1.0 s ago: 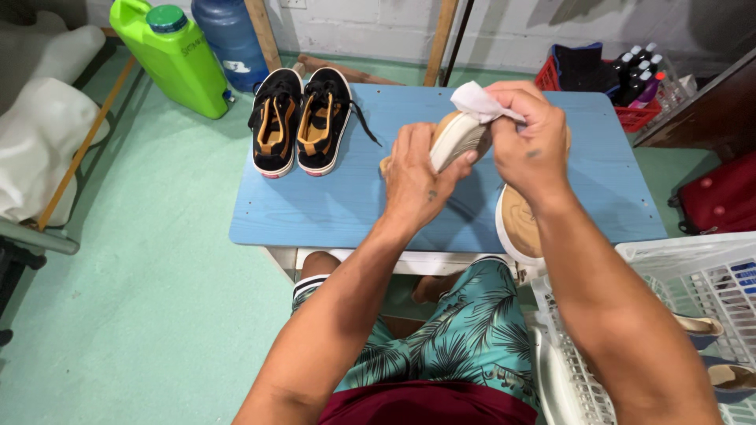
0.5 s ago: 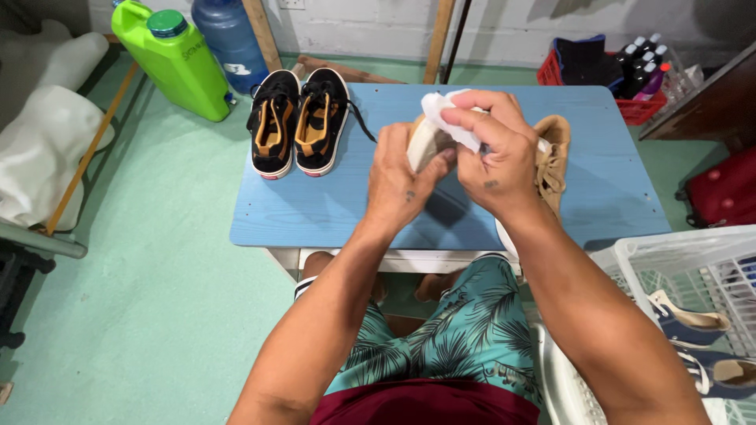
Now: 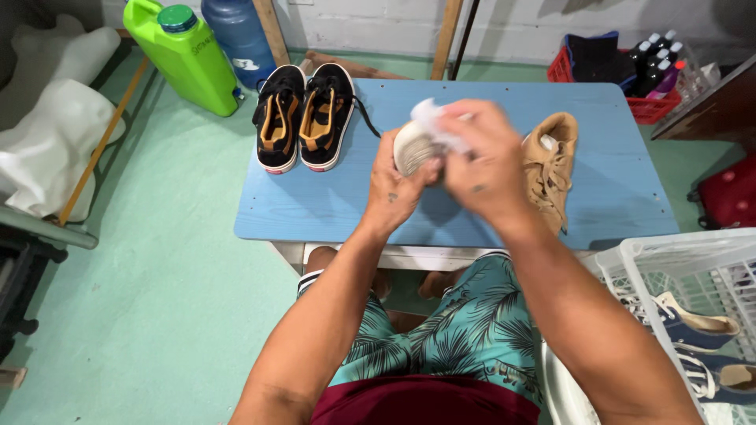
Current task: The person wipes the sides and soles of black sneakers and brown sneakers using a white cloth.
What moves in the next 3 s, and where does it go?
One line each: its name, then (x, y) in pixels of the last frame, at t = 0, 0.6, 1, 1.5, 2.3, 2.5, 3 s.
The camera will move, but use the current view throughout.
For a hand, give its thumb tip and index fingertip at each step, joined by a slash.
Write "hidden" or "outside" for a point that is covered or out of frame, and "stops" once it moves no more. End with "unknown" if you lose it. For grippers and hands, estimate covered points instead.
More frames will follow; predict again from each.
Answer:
brown sneaker with white sole: (418, 150) (407, 167) (411, 175) (415, 179) (424, 180) stops
white cloth: (435, 123) (402, 165) (416, 159) (437, 162) (481, 161) (432, 177) (421, 181)
left hand: (438, 160)/(420, 130) (403, 189)/(383, 149) (391, 195)/(375, 158) (384, 200)/(367, 176) (374, 212)/(363, 186) stops
right hand: (462, 144)/(443, 120) (426, 182)/(414, 165) (436, 179)/(427, 161) (453, 181)/(442, 165) (489, 172)/(484, 162) (448, 194)/(435, 182) (443, 192)/(428, 180)

